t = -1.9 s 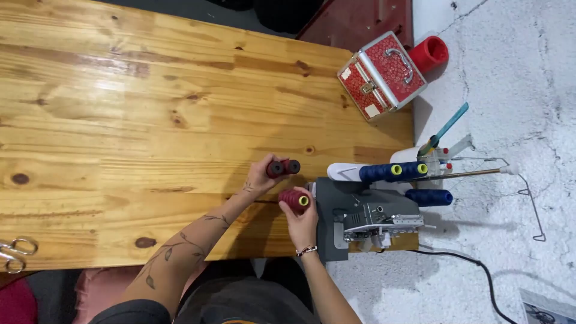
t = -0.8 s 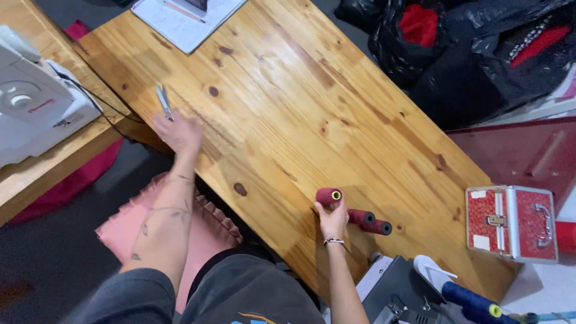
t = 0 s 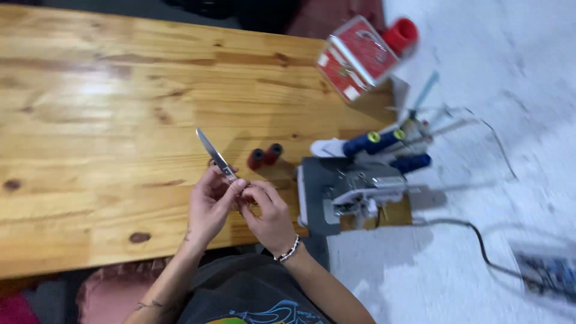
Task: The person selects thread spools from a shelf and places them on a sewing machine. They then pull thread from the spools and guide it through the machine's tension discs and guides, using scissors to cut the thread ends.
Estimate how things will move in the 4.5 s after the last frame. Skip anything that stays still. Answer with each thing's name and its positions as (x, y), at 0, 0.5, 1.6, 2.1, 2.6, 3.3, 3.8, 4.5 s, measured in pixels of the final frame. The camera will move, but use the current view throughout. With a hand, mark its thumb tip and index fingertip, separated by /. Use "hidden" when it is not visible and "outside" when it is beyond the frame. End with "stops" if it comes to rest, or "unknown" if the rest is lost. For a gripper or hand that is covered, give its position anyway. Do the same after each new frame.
metal scissors: (225, 167) (325, 197) (429, 207) (421, 168) (457, 226) (405, 218) (415, 208) hidden
navy thread cone with yellow core: (360, 143) (360, 143) (360, 143) (360, 143) (360, 143) (360, 143) (360, 139) (306, 147)
navy thread cone with yellow core: (387, 140) (387, 140) (387, 140) (387, 140) (387, 140) (387, 140) (387, 140) (335, 122)
navy thread cone with blue core: (411, 163) (411, 163) (411, 163) (411, 163) (411, 163) (411, 163) (411, 163) (467, 192)
left hand: (244, 182)/(237, 171) (313, 223)/(321, 193) (293, 246)/(301, 239) (298, 256)/(305, 250) (321, 251)/(330, 245) (367, 198)/(377, 187) (383, 146)/(381, 114) (338, 121)/(318, 107)
right hand: (238, 200)/(242, 197) (307, 221)/(315, 215) (387, 223)/(408, 245) (384, 181)/(406, 204) (418, 235)/(442, 258) (398, 232)/(403, 241) (421, 185)/(426, 176) (462, 206)/(487, 200)

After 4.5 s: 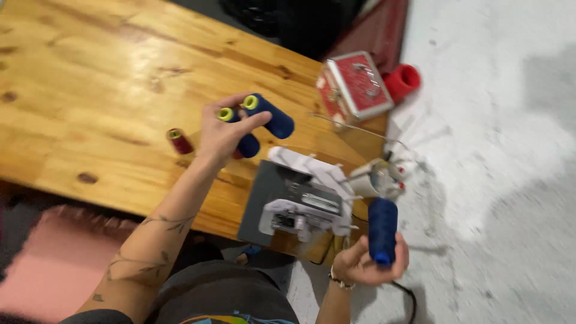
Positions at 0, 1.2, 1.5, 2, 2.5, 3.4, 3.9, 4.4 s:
navy thread cone with yellow core: (239, 133) (63, 173) (47, 250) outside outside hidden hidden hidden
navy thread cone with yellow core: (269, 116) (81, 164) (64, 236) outside outside hidden hidden hidden
navy thread cone with blue core: (383, 231) (100, 166) (79, 234) outside outside hidden hidden hidden
left hand: (267, 113)/(257, 97) (78, 170)/(70, 154) (63, 248)/(49, 230) outside unknown
right hand: (366, 241)/(397, 246) (91, 174)/(89, 151) (72, 250)/(62, 229) outside unknown

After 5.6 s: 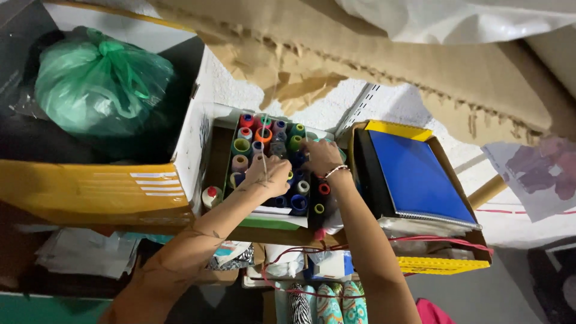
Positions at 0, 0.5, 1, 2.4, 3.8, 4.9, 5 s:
navy thread cone with yellow core: (290, 177) (275, 143) (299, 149) (280, 180) hidden (270, 175) (270, 176)
white thread cone with blue core: hidden (255, 183) hidden (253, 181) (258, 149) stops
left hand: (291, 182)/(282, 175) (293, 141)/(290, 134) (279, 171)/(273, 167) (255, 182)/(247, 181) (255, 143)/(265, 134) (251, 144)/(260, 134) (251, 142)/(259, 131)
right hand: (303, 166)/(303, 150) (286, 174)/(287, 152) (291, 161)/(307, 127) (271, 193)/(279, 174) (254, 193)/(253, 177) (268, 179)/(269, 166) (269, 184)/(270, 169)

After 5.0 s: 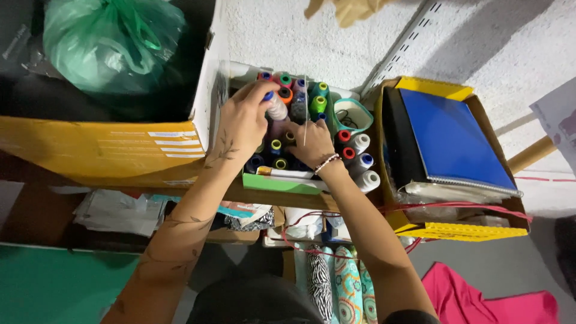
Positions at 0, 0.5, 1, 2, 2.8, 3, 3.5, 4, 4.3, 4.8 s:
navy thread cone with yellow core: (290, 139) (290, 136) (308, 150) (308, 150) hidden hidden hidden hidden hidden hidden
white thread cone with blue core: (275, 105) (283, 109) (294, 127) (275, 111) hidden hidden hidden hidden hidden hidden
left hand: (269, 101)/(278, 87) (278, 103)/(287, 92) (289, 118)/(302, 106) (259, 200)/(264, 189) outside outside outside unknown
right hand: (288, 148)/(289, 132) (294, 146)/(295, 132) (331, 121)/(334, 115) (318, 158)/(310, 146) outside outside outside outside outside unknown

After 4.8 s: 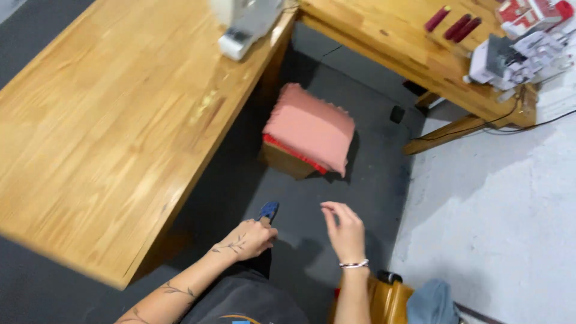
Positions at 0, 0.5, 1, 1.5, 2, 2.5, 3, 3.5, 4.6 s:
burgundy thread spool with black core: (468, 30) (468, 30) (468, 30) (468, 30) (468, 30) (469, 27) outside outside outside
left hand: (270, 244)/(270, 240) (381, 133)/(390, 132) (459, 124)/(461, 122) (459, 68)/(458, 67) (447, 17)/(442, 1) (473, 29)/(475, 20) outside outside outside
right hand: (325, 210)/(321, 207) (422, 142)/(423, 142) (520, 103)/(510, 121) (514, 55)/(509, 69) (499, 17)/(499, 31) (492, 28)/(491, 34) (549, 4)/(544, 6) outside outside

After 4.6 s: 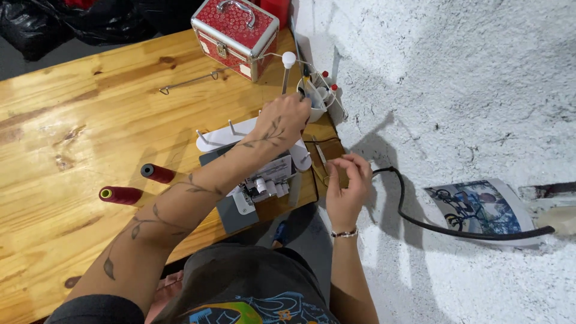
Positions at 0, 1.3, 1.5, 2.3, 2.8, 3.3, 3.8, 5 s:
burgundy thread spool with black core: (300, 97) (290, 126) stops
left hand: (298, 116)/(293, 113) (319, 168)/(315, 172) (318, 160)/(318, 161) (322, 127)/(325, 111) (303, 91)/(300, 77) (305, 93)/(302, 78) (310, 90)/(307, 76) (267, 120)/(270, 119)
right hand: (331, 161)/(333, 163) (325, 176)/(324, 177) (347, 173)/(357, 173) (333, 114)/(336, 115) (324, 61)/(323, 59) (319, 62)/(316, 63) (325, 64)/(325, 63) (316, 126)/(316, 122)

